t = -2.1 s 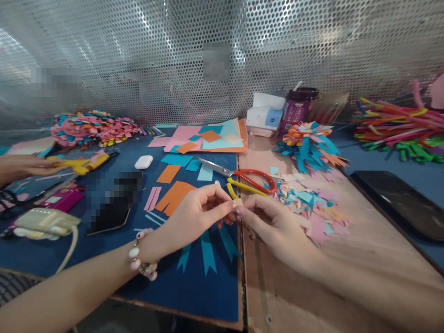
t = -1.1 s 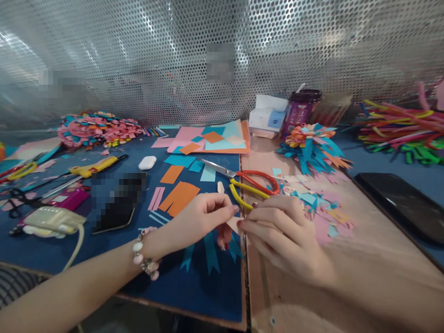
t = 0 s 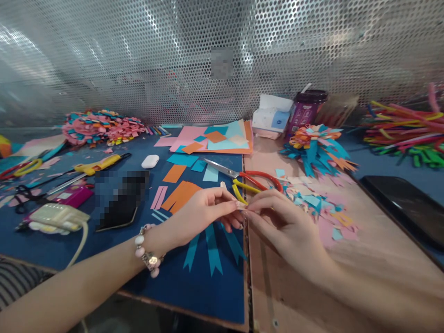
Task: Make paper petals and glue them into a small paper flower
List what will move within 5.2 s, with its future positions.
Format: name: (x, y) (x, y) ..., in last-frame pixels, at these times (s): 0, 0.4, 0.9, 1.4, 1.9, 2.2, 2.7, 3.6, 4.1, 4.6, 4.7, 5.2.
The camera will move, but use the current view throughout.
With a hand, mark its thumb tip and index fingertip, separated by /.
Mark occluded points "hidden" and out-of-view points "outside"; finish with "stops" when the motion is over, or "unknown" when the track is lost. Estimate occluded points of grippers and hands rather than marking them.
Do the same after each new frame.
small pale peach paper petal: (241, 207) (243, 205) (244, 199) (243, 199) (242, 197) (241, 197) (239, 198) stops
left hand: (241, 203)/(240, 211) (241, 203)/(242, 207) (241, 200)/(242, 206) (243, 202)/(241, 206) (240, 198)/(241, 204) (244, 201)/(241, 206) (238, 201)/(236, 207) (239, 200)/(236, 206) (238, 200)/(235, 205) stops
right hand: (249, 211)/(249, 215) (249, 208)/(249, 207) (248, 203)/(251, 207) (249, 203)/(247, 207) (246, 203)/(246, 205) (244, 203)/(244, 205) (246, 204)/(242, 214) (246, 209)/(245, 218) (244, 211)/(247, 221) stops

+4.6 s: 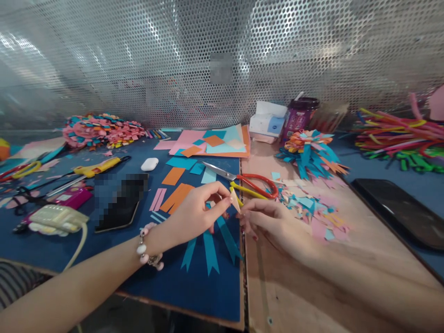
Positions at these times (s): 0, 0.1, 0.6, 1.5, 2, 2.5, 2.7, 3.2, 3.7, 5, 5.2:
left hand: (234, 199)/(232, 205) (233, 199)/(232, 205) (231, 198)/(230, 203) (233, 198)/(232, 203) (234, 197)/(234, 204) (238, 203)/(234, 212) (236, 202)/(232, 211) (236, 201)/(233, 209) (234, 198)/(230, 208) (238, 204)/(228, 213) (237, 201)/(231, 213)
right hand: (240, 212)/(241, 220) (240, 212)/(241, 220) (238, 211)/(241, 222) (238, 209)/(240, 220) (241, 207)/(241, 220) (239, 208)/(242, 223) (238, 208)/(239, 222) (239, 207)/(239, 223) (239, 208)/(241, 218) (241, 212)/(248, 226) (241, 211)/(249, 225)

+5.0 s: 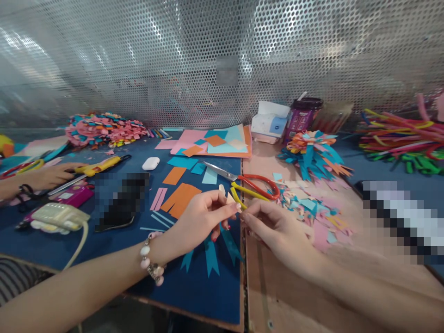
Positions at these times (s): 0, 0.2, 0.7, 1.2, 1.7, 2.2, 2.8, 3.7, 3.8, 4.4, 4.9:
small pale peach paper petal: (234, 203) (235, 204) (238, 203) (244, 203) (249, 219) (243, 207) stops
left hand: (239, 205)/(229, 214) (238, 202)/(232, 214) (235, 197)/(231, 208) (238, 197)/(240, 199) (245, 215)/(242, 214) (242, 206)/(238, 210) (242, 208)/(239, 212) (241, 207)/(237, 213) (241, 207)/(238, 212) (243, 208)/(241, 215) (243, 209)/(243, 212)
right hand: (242, 213)/(249, 227) (242, 212)/(251, 227) (245, 213)/(255, 226) (248, 209)/(253, 221) (248, 219)/(255, 229) (252, 214)/(251, 213) (251, 212)/(251, 209) (249, 211)/(249, 213) (249, 211)/(248, 213) (251, 216)/(245, 216) (251, 216)/(244, 213)

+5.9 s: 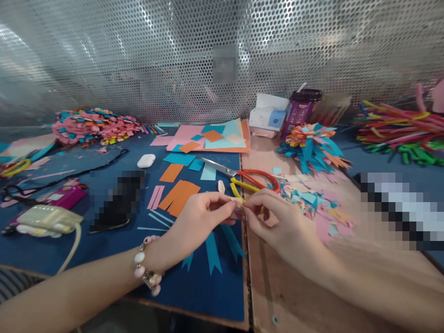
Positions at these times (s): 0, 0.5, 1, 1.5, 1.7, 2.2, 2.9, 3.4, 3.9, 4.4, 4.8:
small pale peach paper petal: (239, 204) (240, 205) (238, 201) (237, 199) (238, 199) (232, 190) (206, 170) (205, 174) (212, 173) (205, 175) (209, 172)
left hand: (239, 203)/(243, 204) (243, 209)/(243, 211) (241, 203)/(244, 208) (241, 202)/(244, 207) (240, 202)/(244, 207) (234, 198)/(239, 195) (204, 175)/(209, 174) (205, 177)/(210, 176) (207, 183)/(213, 178) (202, 180)/(209, 174) (203, 179)/(212, 171)
right hand: (248, 209)/(245, 213) (250, 210)/(248, 216) (251, 219)/(238, 209) (255, 220)/(237, 211) (253, 221)/(238, 212) (238, 193)/(242, 207) (207, 176)/(213, 184) (208, 183)/(213, 188) (215, 178)/(217, 181) (212, 181)/(208, 175) (213, 181)/(208, 171)

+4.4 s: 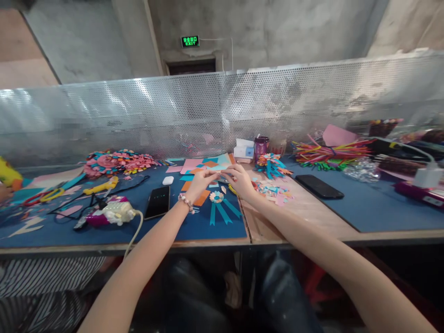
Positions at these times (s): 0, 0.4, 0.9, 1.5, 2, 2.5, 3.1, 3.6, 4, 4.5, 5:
right hand: (225, 174)/(222, 174) (225, 175)/(221, 172) (224, 174)/(221, 175) (224, 176)/(222, 177) (224, 175)/(223, 178) (223, 177)/(223, 179) (223, 177)/(224, 179) (222, 178)/(223, 180) (222, 178)/(223, 181) (221, 178)/(221, 179) (226, 180)/(225, 184)

